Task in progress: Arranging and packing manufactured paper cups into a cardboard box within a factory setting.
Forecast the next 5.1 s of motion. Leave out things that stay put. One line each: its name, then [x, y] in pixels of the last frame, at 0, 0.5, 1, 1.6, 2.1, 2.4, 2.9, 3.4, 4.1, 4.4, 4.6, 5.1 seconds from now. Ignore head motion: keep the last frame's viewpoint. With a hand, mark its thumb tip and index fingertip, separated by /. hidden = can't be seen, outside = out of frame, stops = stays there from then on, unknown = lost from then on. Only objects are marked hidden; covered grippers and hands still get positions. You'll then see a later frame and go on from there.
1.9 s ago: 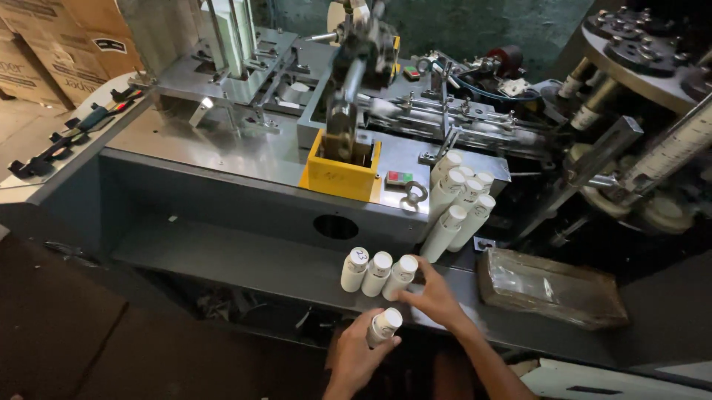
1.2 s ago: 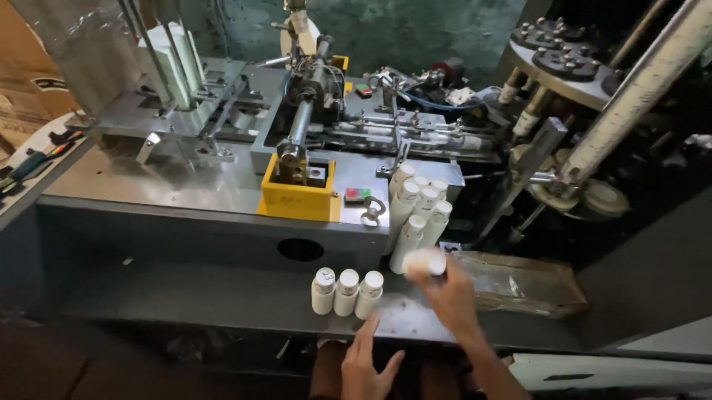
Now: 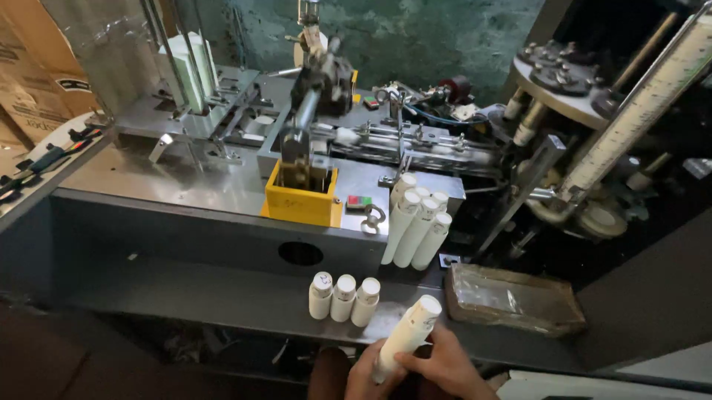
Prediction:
white paper cup stack: [416, 322] [393, 299] stops
white paper cup stack: [395, 353] [378, 356] [397, 338] [406, 329] [410, 308] [414, 304] stops
white paper cup stack: [432, 241] [432, 241] [432, 241] [432, 241] [432, 241] [430, 235] [437, 239] [452, 271] [436, 278] [453, 272] [486, 266] [444, 303]
left hand: [404, 370]/[391, 339] [393, 368]/[378, 342] [410, 359]/[398, 320] [408, 365]/[386, 314] [385, 384]/[370, 352] [380, 384]/[365, 355] [380, 380]/[368, 359] [391, 384]/[382, 358] [432, 357]/[423, 337] [431, 358]/[421, 338] [432, 364]/[422, 342] [448, 365]/[439, 343]
right hand: [400, 356]/[404, 323] [387, 314]/[393, 287] [392, 302]/[394, 273] [396, 355]/[395, 327] [409, 328]/[411, 294] [422, 247]/[439, 223] [418, 258]/[443, 245] [423, 303]/[428, 281] [417, 310]/[425, 284] [426, 303]/[438, 283] [450, 296]/[455, 281] [435, 320]/[447, 289]

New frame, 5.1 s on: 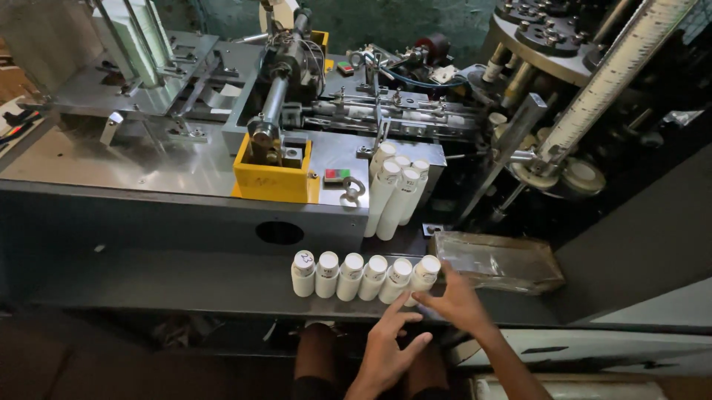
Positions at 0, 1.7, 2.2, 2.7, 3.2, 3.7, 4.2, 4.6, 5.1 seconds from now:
white paper cup stack: [606, 83] outside [441, 125] [485, 306] [475, 278] [449, 267] [461, 256] [463, 262] [451, 288]
white paper cup stack: hidden hidden hidden hidden [410, 329] [434, 335] [446, 335] [447, 335] [439, 339]
right hand: [415, 294]/[426, 263] outside [445, 267]/[444, 212] [557, 264]/[533, 249] [437, 314]/[440, 297] [435, 294]/[440, 274] [441, 285]/[444, 268] [441, 284]/[444, 264] [441, 302]/[451, 278]

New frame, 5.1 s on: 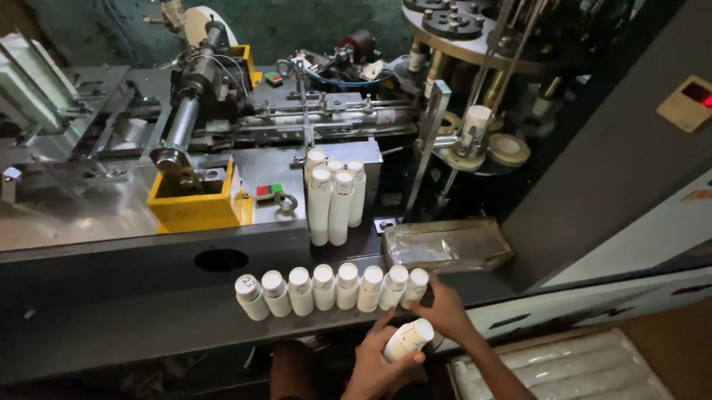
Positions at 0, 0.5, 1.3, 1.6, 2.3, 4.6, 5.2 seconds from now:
white paper cup stack: [408, 340] [413, 327] [409, 328] [453, 300] [438, 288] [430, 291] [430, 291]
clear plastic sleeve: hidden hidden hidden hidden hidden [418, 226] [395, 336]
left hand: [422, 356]/[410, 338] [422, 345]/[407, 324] [426, 346]/[410, 317] [440, 359]/[418, 309] [448, 360]/[441, 328] unknown
right hand: [408, 301]/[415, 275] [413, 332]/[414, 302] [427, 317]/[431, 286] [434, 327]/[434, 312] [438, 294]/[446, 262] [433, 238]/[437, 238] [415, 340]/[414, 322]

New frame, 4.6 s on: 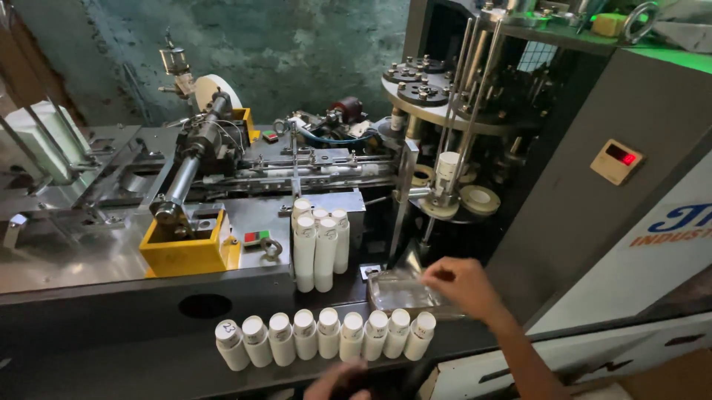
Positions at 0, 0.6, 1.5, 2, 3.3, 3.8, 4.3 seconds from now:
clear plastic sleeve: [409, 270] [389, 385] [431, 353] [442, 333] hidden hidden hidden
clear plastic sleeve: hidden hidden hidden hidden hidden [419, 295] [390, 375]
right hand: [423, 282]/[427, 282] [408, 389]/[408, 370] [448, 328]/[439, 331] [428, 359]/[430, 357] [426, 292]/[423, 288] [446, 327]/[431, 311] [400, 384]/[399, 363]

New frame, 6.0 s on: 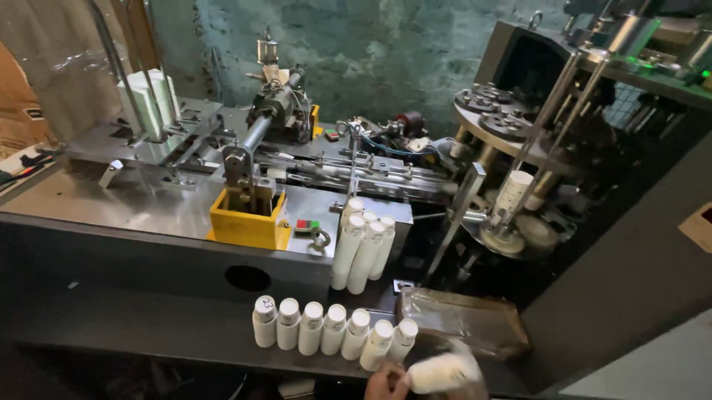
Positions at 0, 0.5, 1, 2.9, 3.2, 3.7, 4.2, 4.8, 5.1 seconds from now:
white paper cup stack: [402, 340] [402, 340] [402, 340] [402, 340] [402, 340] [411, 352] hidden hidden hidden
clear plastic sleeve: hidden hidden hidden hidden [411, 355] [403, 340] [406, 382] hidden hidden
left hand: [410, 378]/[407, 375] [414, 384]/[404, 381] outside/[403, 384] outside [396, 339]/[394, 336] [391, 362]/[381, 351] unknown

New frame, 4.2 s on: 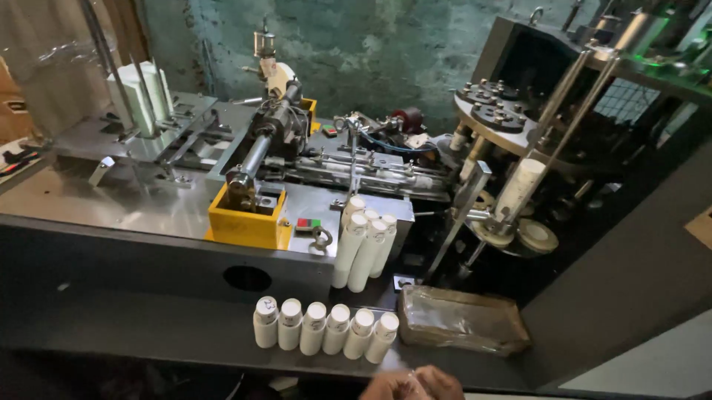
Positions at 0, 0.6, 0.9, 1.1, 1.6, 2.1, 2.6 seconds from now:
clear plastic sleeve: hidden hidden [428, 316] [450, 322] [401, 369] [400, 362] [399, 355]
right hand: [418, 369]/[410, 372] outside/[453, 390] [441, 326]/[443, 329] [457, 330]/[447, 329] [413, 384]/[418, 371] [407, 397]/[400, 393] [399, 322]/[389, 324]

